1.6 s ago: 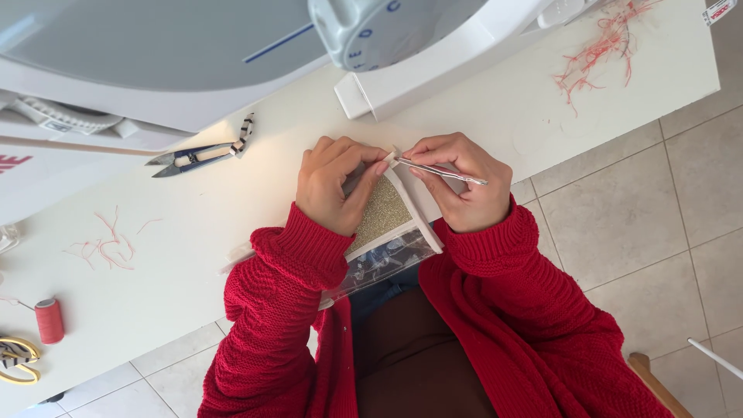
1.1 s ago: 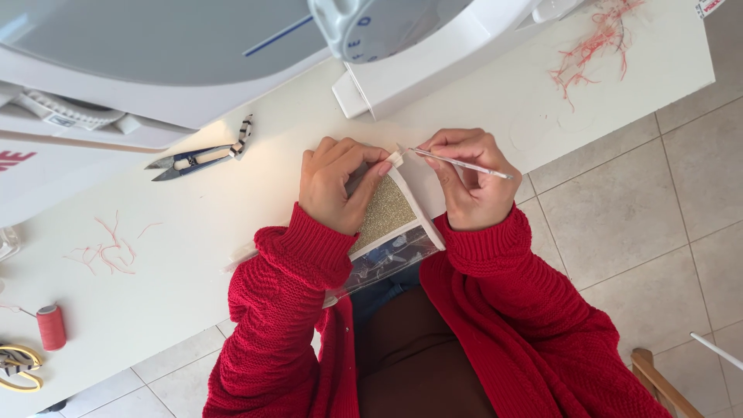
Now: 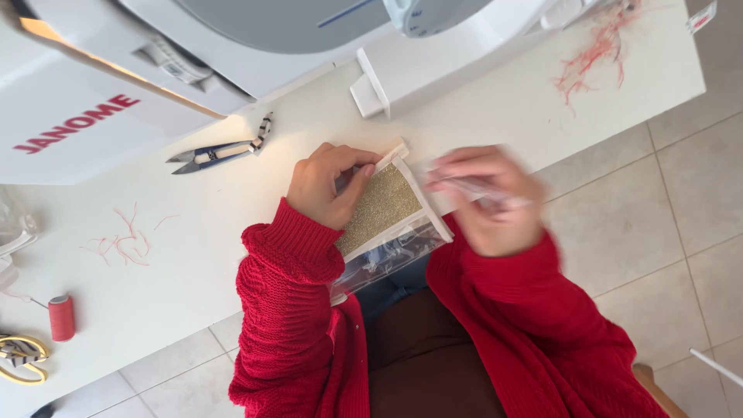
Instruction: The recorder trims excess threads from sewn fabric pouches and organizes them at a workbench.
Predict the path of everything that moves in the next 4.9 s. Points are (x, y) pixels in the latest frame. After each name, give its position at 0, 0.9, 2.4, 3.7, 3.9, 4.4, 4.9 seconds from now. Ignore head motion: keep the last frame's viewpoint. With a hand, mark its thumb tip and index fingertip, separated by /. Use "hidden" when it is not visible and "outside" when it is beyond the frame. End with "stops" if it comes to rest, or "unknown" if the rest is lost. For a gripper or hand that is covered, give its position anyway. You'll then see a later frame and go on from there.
gold glitter zipper pouch: (381, 221) (377, 223) (379, 223) (339, 252) (350, 249) (340, 263) (341, 257)
metal tweezers: (478, 189) (436, 166) (442, 157) (642, 139) (642, 144) (392, 222) (398, 207)
left hand: (369, 171)/(378, 166) (374, 166)/(377, 168) (378, 170)/(378, 168) (356, 239)/(363, 233) (371, 242)/(376, 229) (355, 276)/(360, 240) (357, 269)/(361, 234)
right hand: (453, 176)/(461, 164) (411, 155)/(411, 155) (420, 146)/(423, 147) (602, 120)/(626, 115) (608, 130)/(623, 124) (381, 204)/(374, 205) (392, 195)/(386, 197)

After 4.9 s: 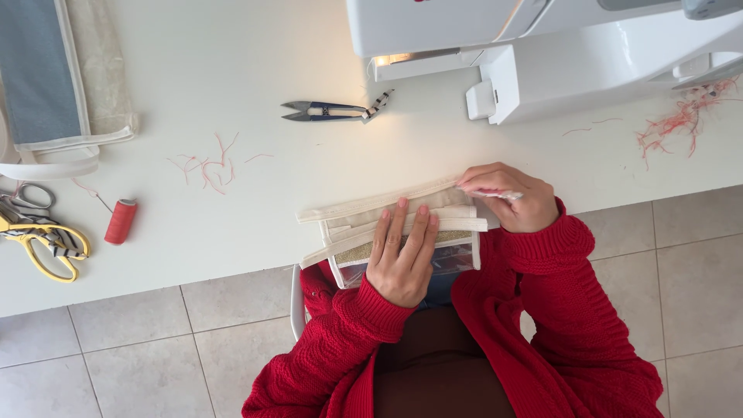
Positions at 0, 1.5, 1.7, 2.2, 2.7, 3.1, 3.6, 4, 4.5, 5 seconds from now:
metal tweezers: (490, 193) (502, 145) stops
small bunch of red thread scraps: (211, 165) (211, 165) (211, 165) (263, 133) (464, 155) outside hidden hidden hidden hidden
large tangle of red thread scraps: (679, 120) (679, 120) (679, 120) (679, 120) (679, 120) (679, 120) (679, 120) (675, 125) (667, 73) (726, 91)
left hand: (423, 244)/(437, 213) (320, 180)/(299, 159) (273, 174)/(192, 148) (265, 129)/(264, 122) (412, 128)/(418, 122) (639, 118)/(649, 117) (511, 150)/(534, 115) (596, 108)/(662, 64) (599, 47)/(612, 47) (601, 94)/(675, 71)
right hand: (473, 186)/(466, 186) (448, 223)/(441, 199) (450, 227)/(447, 201) (482, 230)/(477, 212) (634, 223)/(647, 208) (650, 187)/(672, 170) (579, 186)/(578, 176) (618, 146)/(653, 113) (634, 74)/(668, 67) (683, 117)/(739, 65)

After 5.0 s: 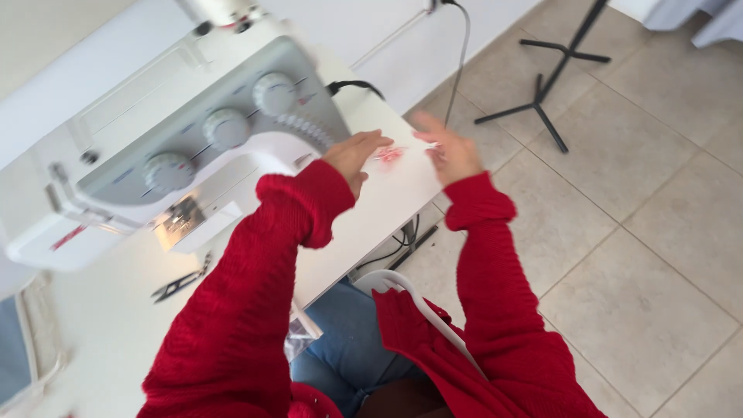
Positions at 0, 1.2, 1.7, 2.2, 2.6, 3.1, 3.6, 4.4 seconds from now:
gold glitter zipper pouch: (301, 327) (301, 327) (301, 327) (301, 327) (307, 302) (283, 358) (296, 359) (268, 364)
left hand: (363, 176)/(386, 143) outside outside (257, 380)/(257, 367) (286, 346)/(280, 330) (262, 371)/(269, 373) (265, 360)/(253, 353) (213, 359)/(209, 336)

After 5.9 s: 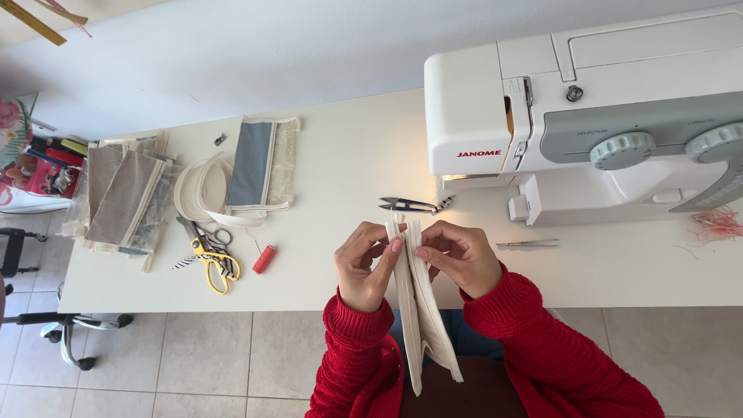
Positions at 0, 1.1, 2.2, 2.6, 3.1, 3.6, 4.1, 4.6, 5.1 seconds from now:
gold glitter zipper pouch: (418, 296) (385, 231) (335, 278) (337, 302) outside hidden hidden hidden hidden
left hand: (401, 238)/(403, 228) (390, 259)/(376, 232) (331, 296)/(321, 275) (340, 348)/(313, 324) outside unknown
right hand: (420, 251)/(418, 249) (411, 275)/(407, 256) (416, 281)/(410, 237) (428, 285)/(402, 266) outside outside unknown

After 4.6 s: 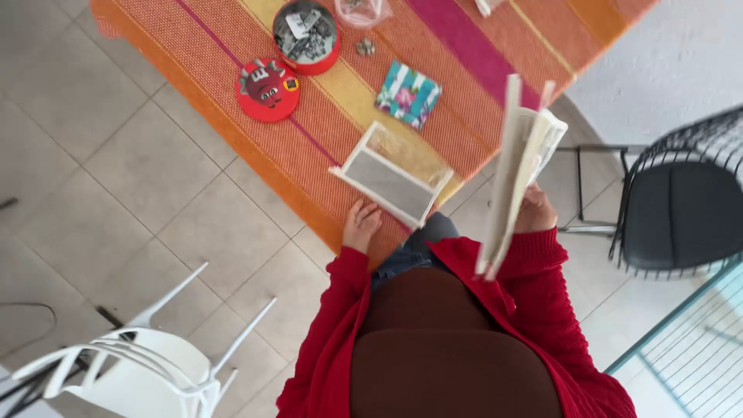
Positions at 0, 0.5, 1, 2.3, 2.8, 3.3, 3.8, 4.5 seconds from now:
gold glitter zipper pouch: (519, 168) (412, 173) (414, 158) (399, 207) (399, 207) hidden hidden hidden
grey zipper pouch: (391, 176) (389, 182) (381, 164) (354, 216) hidden hidden hidden hidden
teal floral pouch: (407, 95) (407, 95) (407, 95) (413, 131) (463, 137) hidden hidden hidden
left hand: (377, 217)/(361, 200) (384, 185)/(375, 174) (381, 183)/(378, 171) (363, 240)/(329, 219) (390, 264)/(379, 256) (353, 385)/(369, 395) outside outside
right hand: (529, 195)/(524, 175) (417, 180)/(403, 159) (416, 170)/(399, 160) (427, 138)/(433, 130) (409, 222)/(404, 214) (363, 273)/(358, 274) (141, 375)/(101, 352) outside

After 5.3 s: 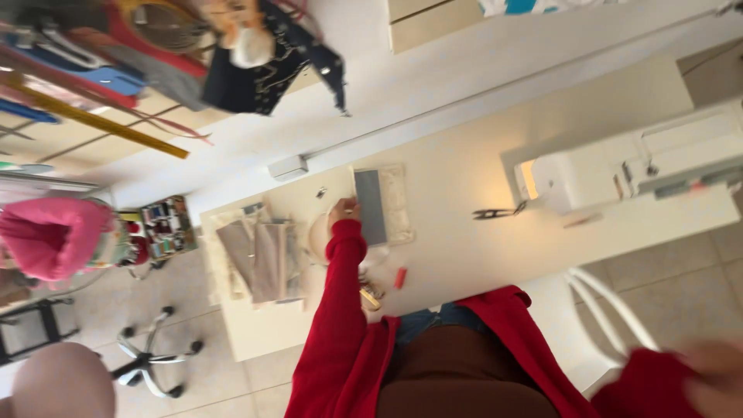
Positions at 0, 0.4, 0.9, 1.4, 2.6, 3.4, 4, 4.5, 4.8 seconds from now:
blue zipper pouch: (381, 206) (371, 156) (397, 170) (452, 227) (558, 291) (560, 281) (567, 299) (573, 304) (553, 295)
left hand: (355, 207)/(351, 200) (351, 182)/(345, 178) (376, 203)/(369, 202) (418, 230)/(416, 225) (537, 289)/(539, 288) (538, 271)/(531, 270) (531, 280)/(531, 284) (526, 295)/(523, 294) (510, 292)/(508, 293)

